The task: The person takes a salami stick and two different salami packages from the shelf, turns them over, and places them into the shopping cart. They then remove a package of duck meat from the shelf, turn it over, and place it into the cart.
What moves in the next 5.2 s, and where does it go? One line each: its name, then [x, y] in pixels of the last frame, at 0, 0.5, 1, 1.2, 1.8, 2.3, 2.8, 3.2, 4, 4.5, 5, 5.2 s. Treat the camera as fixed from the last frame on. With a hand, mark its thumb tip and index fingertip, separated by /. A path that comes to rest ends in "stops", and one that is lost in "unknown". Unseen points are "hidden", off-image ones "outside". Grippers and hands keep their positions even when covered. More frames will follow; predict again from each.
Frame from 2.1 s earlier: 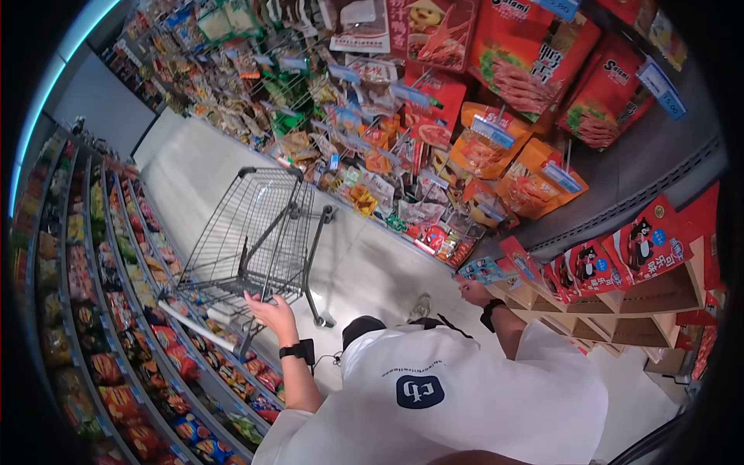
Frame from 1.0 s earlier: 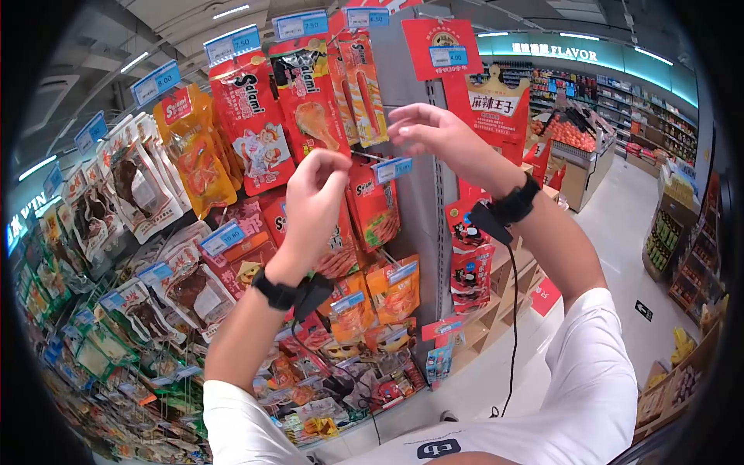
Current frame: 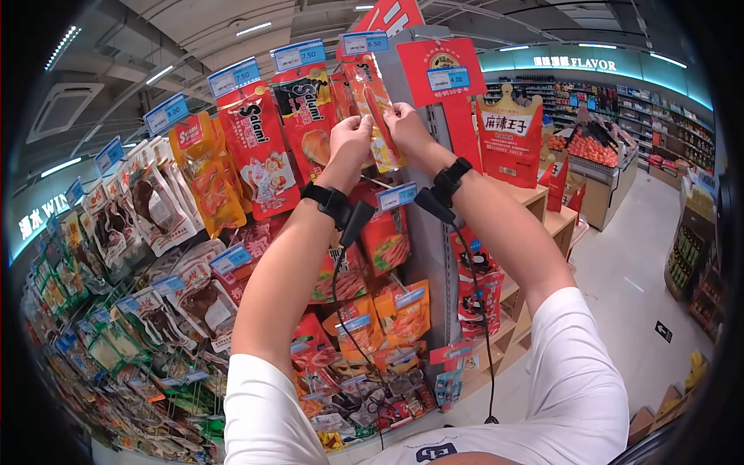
narrow orange salami stick pack: [377, 113] [378, 122] [371, 269] [357, 334] [380, 356] [418, 359] [417, 364] [418, 361] [419, 355] stops
left hand: [371, 116]/[375, 123] [369, 128]/[378, 134] [361, 285]/[362, 281] [346, 330]/[351, 331] [327, 369]/[346, 360] [365, 379]/[380, 366] [360, 384]/[375, 371] [365, 376]/[377, 365] [393, 361]/[399, 356] [374, 368]/[396, 362] stops
right hand: [384, 110]/[382, 112] [394, 120]/[388, 126] [386, 277]/[385, 278] [385, 332]/[383, 331] [431, 334]/[428, 329] [472, 329]/[463, 329] [472, 332]/[460, 336] [461, 358]/[459, 327] [469, 335]/[467, 330] [473, 324]/[469, 326] stops

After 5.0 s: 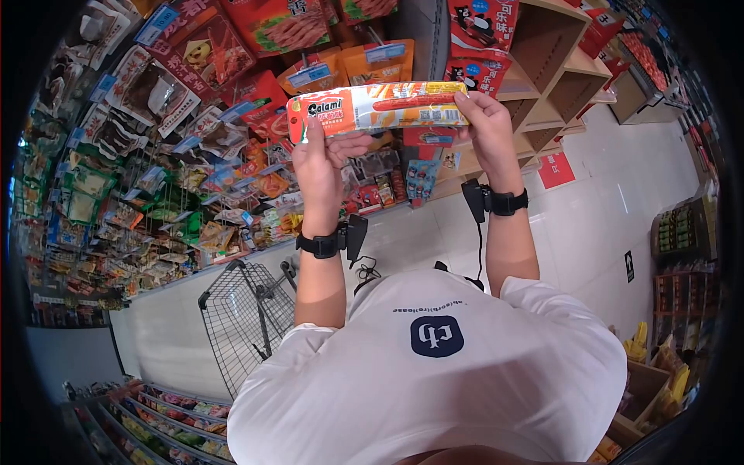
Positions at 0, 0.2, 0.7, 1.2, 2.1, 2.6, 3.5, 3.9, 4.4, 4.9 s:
narrow orange salami stick pack: [377, 109] [379, 110] [378, 112] [383, 117] [263, 201] [180, 280] [179, 352] [203, 382] [260, 357] [283, 356]
left hand: [308, 121]/[343, 118] [310, 121]/[344, 119] [337, 119]/[358, 117] [341, 127]/[361, 120] [232, 212]/[252, 212] [174, 292]/[176, 286] [182, 355]/[182, 357] [200, 385]/[202, 387] [262, 360]/[267, 357] [280, 356]/[286, 358]
right hand: [460, 96]/[453, 99] [461, 98]/[454, 98] [459, 103]/[452, 102] [465, 107]/[458, 106] [340, 223]/[336, 205] [208, 295]/[208, 289] [173, 355]/[176, 355] [198, 381]/[202, 381] [257, 360]/[259, 357] [284, 354]/[284, 350]

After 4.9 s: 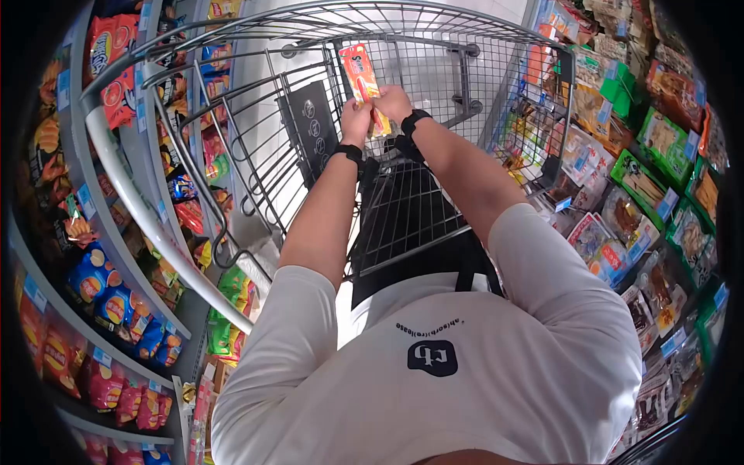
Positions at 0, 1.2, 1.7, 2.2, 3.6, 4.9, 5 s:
narrow orange salami stick pack: [364, 88] [346, 79] stops
red and black Salami chicken leg packet: hidden hidden hidden [581, 429] outside outside outside
left hand: [370, 102]/[359, 99] [390, 159]/[392, 159] [414, 243]/[401, 235] [449, 257]/[454, 244] outside outside outside
right hand: [368, 99]/[374, 99] [432, 153]/[428, 150] [477, 277]/[474, 273] [424, 302]/[423, 299] outside outside outside

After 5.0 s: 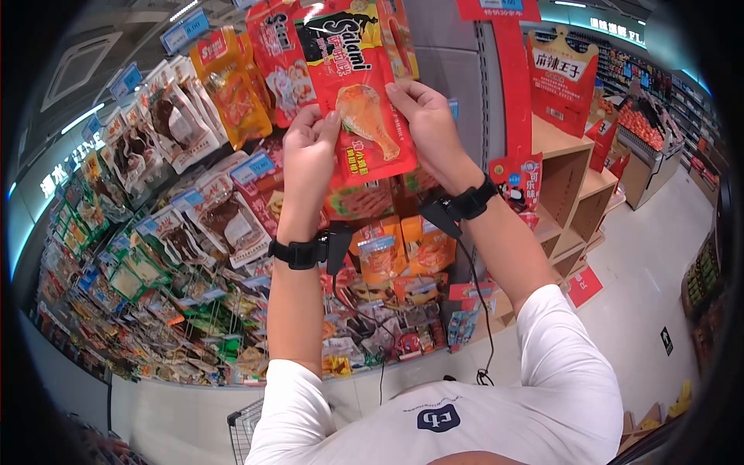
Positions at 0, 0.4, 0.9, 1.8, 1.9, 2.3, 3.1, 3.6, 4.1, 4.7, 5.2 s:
red and black Salami chicken leg packet: [357, 98] [348, 243] [335, 320] [325, 406] [328, 411] [333, 422] [324, 420] [305, 397] [312, 372] [314, 362] [331, 349]
left hand: [334, 110]/[339, 108] [332, 258]/[336, 253] [323, 324]/[327, 321] [279, 429]/[282, 421] [281, 433]/[285, 425] [286, 444]/[289, 436] [279, 445]/[281, 436] [261, 434]/[260, 418] [277, 403]/[276, 395] [275, 399]/[276, 390] [290, 383]/[290, 375]
right hand: [392, 86]/[382, 91] [374, 235]/[369, 236] [353, 309]/[350, 312] [364, 366]/[355, 365] [368, 373]/[359, 371] [375, 387]/[367, 383] [363, 383]/[354, 370] [340, 382]/[330, 365] [334, 327]/[334, 323] [345, 311]/[336, 315] [363, 297]/[356, 303]

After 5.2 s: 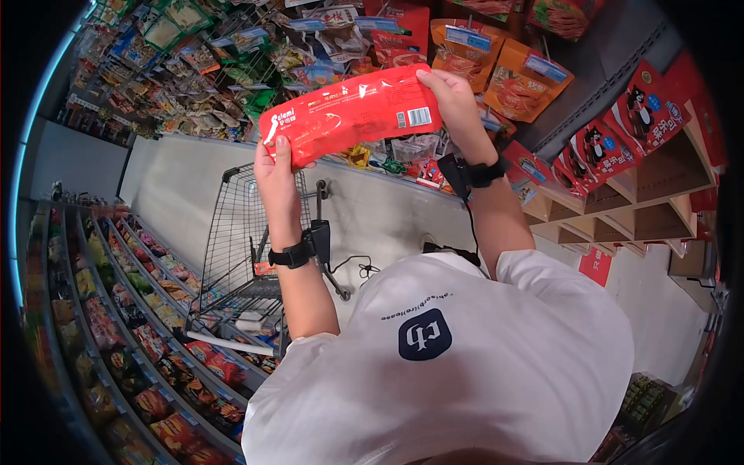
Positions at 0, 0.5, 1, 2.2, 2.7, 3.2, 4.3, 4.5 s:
red and black Salami chicken leg packet: [350, 113] [355, 102] [314, 128] [188, 211] [229, 245] [262, 250] [251, 243] [251, 243]
metal wire shopping cart: [244, 256] [244, 256] [244, 256] [244, 256] [244, 256] [244, 256] [244, 256] [235, 276]
left hand: [279, 135]/[286, 127] [288, 123]/[295, 119] [256, 159]/[262, 154] [169, 242]/[175, 234] [237, 249]/[240, 248] [274, 254]/[276, 258] [261, 256]/[265, 254] [265, 252]/[270, 252]
right hand: [423, 73]/[409, 77] [418, 60]/[406, 64] [358, 73]/[349, 82] [200, 218]/[191, 209] [230, 243]/[232, 240] [268, 246]/[268, 246] [261, 248]/[259, 247] [283, 255]/[277, 251]

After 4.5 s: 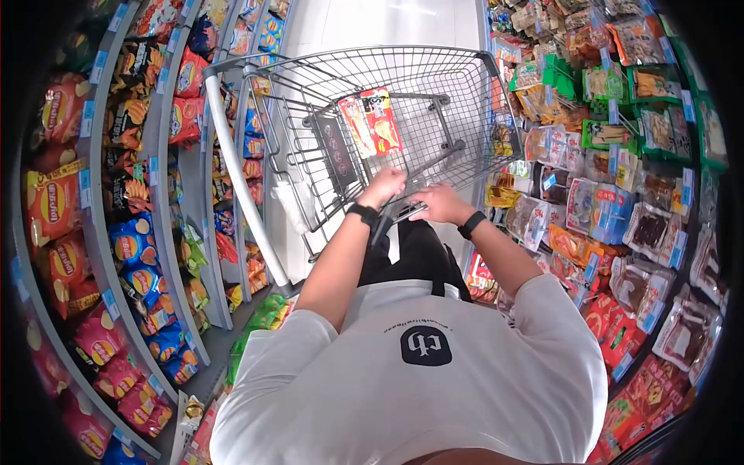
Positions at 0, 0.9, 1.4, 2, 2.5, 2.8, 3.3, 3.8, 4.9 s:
metal wire shopping cart: [358, 142] [424, 116] [498, 123] [579, 196] hidden hidden hidden hidden hidden
left hand: [406, 176]/[405, 177] [402, 179]/[381, 176] [404, 162]/[384, 150] [450, 110]/[445, 102] [538, 201]/[548, 190] [635, 343]/[637, 343] unknown
right hand: [415, 221]/[414, 199] [471, 203]/[473, 189] [492, 292]/[491, 293] [414, 314]/[409, 314] [502, 384]/[502, 379] [561, 448]/[566, 445] unknown

